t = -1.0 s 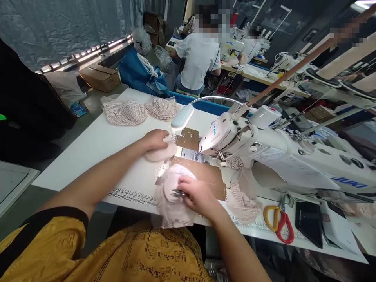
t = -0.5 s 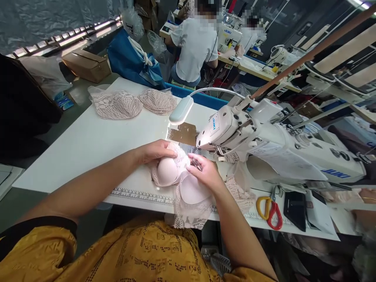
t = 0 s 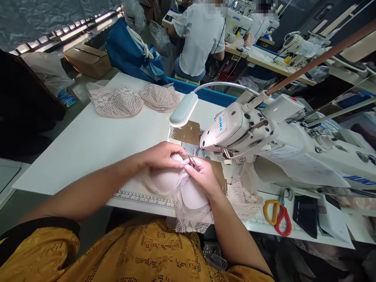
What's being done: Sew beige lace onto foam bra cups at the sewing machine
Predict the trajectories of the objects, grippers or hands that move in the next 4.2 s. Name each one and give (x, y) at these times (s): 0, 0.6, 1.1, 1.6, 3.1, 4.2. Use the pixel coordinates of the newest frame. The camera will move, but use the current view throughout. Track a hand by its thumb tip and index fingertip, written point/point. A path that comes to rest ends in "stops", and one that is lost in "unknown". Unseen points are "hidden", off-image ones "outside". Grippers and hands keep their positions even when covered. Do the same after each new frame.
beige lace foam bra cup: (163, 178) (161, 181) (162, 183) (164, 178) (181, 157) (183, 152)
dark metal thread snips: (193, 163) (188, 164) (192, 164) (195, 161) (199, 167) (196, 168)
left hand: (184, 167)/(185, 160) (185, 166)/(182, 170) (178, 171)/(180, 170) (177, 161)/(174, 161) (184, 165)/(191, 157) (193, 163)/(198, 156)
right hand: (185, 165)/(184, 167) (188, 166)/(184, 160) (185, 165)/(186, 163) (186, 163)/(185, 162) (200, 169)/(195, 161) (202, 171)/(195, 160)

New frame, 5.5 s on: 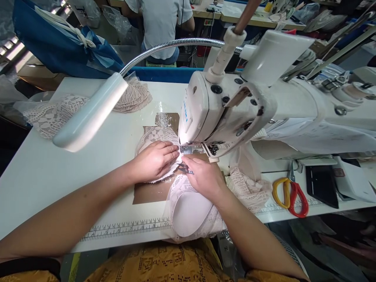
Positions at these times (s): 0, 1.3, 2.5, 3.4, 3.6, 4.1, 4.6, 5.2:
beige lace foam bra cup: (157, 150) (156, 147) (154, 148) (153, 148) (153, 148) (151, 146) (162, 147) (112, 157)
beige lace foam bra cup: (193, 210) (195, 209) (195, 208) (195, 208) (195, 208) (195, 208) (195, 205) (162, 191)
dark metal thread snips: (185, 169) (185, 170) (188, 170) (186, 171) (185, 172) (185, 170) (215, 180) (159, 182)
left hand: (173, 163)/(181, 155) (175, 171)/(177, 164) (175, 170)/(179, 160) (175, 168)/(180, 160) (176, 168)/(180, 161) (175, 165)/(180, 159) (161, 143)/(159, 130) (95, 151)/(108, 144)
right hand: (190, 170)/(181, 158) (191, 170)/(179, 158) (195, 171)/(182, 160) (193, 170)/(180, 157) (193, 171)/(181, 160) (192, 169)/(182, 158) (203, 184)/(204, 179) (146, 184)/(150, 188)

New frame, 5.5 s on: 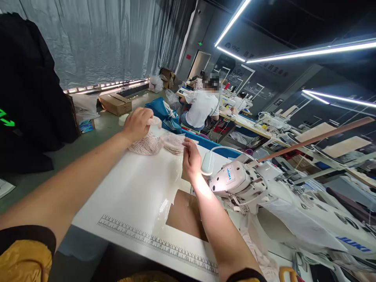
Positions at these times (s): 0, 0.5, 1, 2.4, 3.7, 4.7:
beige lace foam bra cup: (143, 124) (143, 138) stops
dark metal thread snips: (205, 210) (207, 212) (262, 274) (177, 228) (243, 254) (243, 254)
beige lace foam bra cup: (254, 230) (254, 230) (254, 230) (167, 195) (196, 240) (192, 262)
beige lace foam bra cup: (256, 252) (256, 252) (254, 266) (152, 256) (117, 190) (117, 190)
left hand: (147, 126)/(153, 122) (156, 160)/(154, 151) (228, 231)/(223, 230) (178, 259)/(183, 241) (202, 265)/(198, 258) (191, 278)/(195, 272)
right hand: (185, 149)/(180, 144) (211, 216)/(203, 206) (258, 269)/(255, 264) (183, 231)/(174, 231) (205, 242)/(209, 244) (211, 261)/(210, 235)

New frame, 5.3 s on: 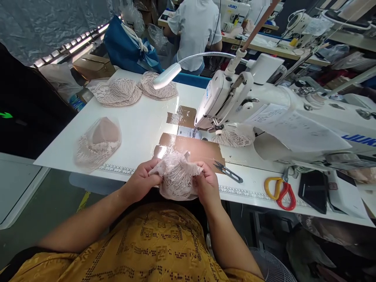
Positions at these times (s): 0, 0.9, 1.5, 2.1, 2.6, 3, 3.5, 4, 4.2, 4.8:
beige lace foam bra cup: (177, 175) (179, 172) (180, 167) (168, 182) (168, 177) (169, 177) (173, 176) (175, 176) (177, 175) (156, 117)
left hand: (164, 177)/(165, 174) (161, 165)/(159, 165) (180, 183)/(182, 166) (164, 182)/(172, 154) (167, 177)/(171, 164) (168, 159)/(170, 163) (173, 160)/(175, 163) (178, 157)/(173, 164) (182, 160)/(178, 164) (166, 120)/(159, 126)
right hand: (192, 169)/(188, 168) (200, 165)/(194, 162) (192, 165)/(190, 167) (175, 180)/(175, 177) (175, 164)/(176, 168) (173, 164)/(174, 164) (177, 157)/(178, 161) (179, 157)/(179, 160) (183, 154)/(184, 161) (210, 148)/(206, 148)

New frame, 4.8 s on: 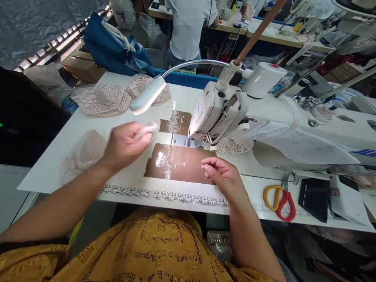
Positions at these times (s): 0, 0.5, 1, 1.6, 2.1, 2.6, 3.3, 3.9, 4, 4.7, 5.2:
beige lace foam bra cup: (145, 131) (167, 155) (167, 150) (168, 144) (160, 145) (151, 152) (148, 152) (112, 149) stops
beige lace foam bra cup: (84, 155) (84, 155) (84, 155) (84, 155) (84, 155) (81, 168) (130, 176) (191, 186) (194, 183) (184, 185) (179, 184)
left hand: (155, 137)/(148, 144) (187, 162)/(183, 166) (183, 151)/(189, 147) (183, 146)/(189, 140) (169, 146)/(171, 138) (60, 151)/(68, 155) (148, 169)/(149, 161) (135, 173)/(139, 174) (135, 175)/(139, 174) (146, 177)/(148, 164) (142, 169)/(148, 167)
right hand: (204, 165)/(200, 163) (192, 161)/(185, 160) (194, 156)/(185, 149) (195, 158)/(186, 148) (194, 156)/(188, 150) (190, 159)/(187, 152) unknown

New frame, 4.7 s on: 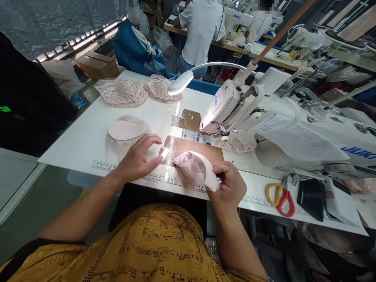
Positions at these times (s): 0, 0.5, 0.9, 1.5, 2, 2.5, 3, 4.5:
beige lace foam bra cup: (196, 170) (191, 169) (189, 168) (185, 164) (183, 183) (180, 168) (176, 160) (193, 159)
left hand: (163, 158)/(166, 147) (159, 151)/(164, 151) (163, 162)/(155, 161) (161, 158)/(163, 168) (161, 169)/(170, 146) (170, 167)/(174, 160) (167, 154)/(162, 151) (162, 180)/(155, 179)
right hand: (205, 169)/(210, 173) (212, 173)/(213, 178) (211, 167)/(216, 174) (201, 167)/(206, 169) (191, 169)/(187, 169) (209, 158)/(194, 164) (194, 163)/(188, 158) (208, 158)/(209, 159)

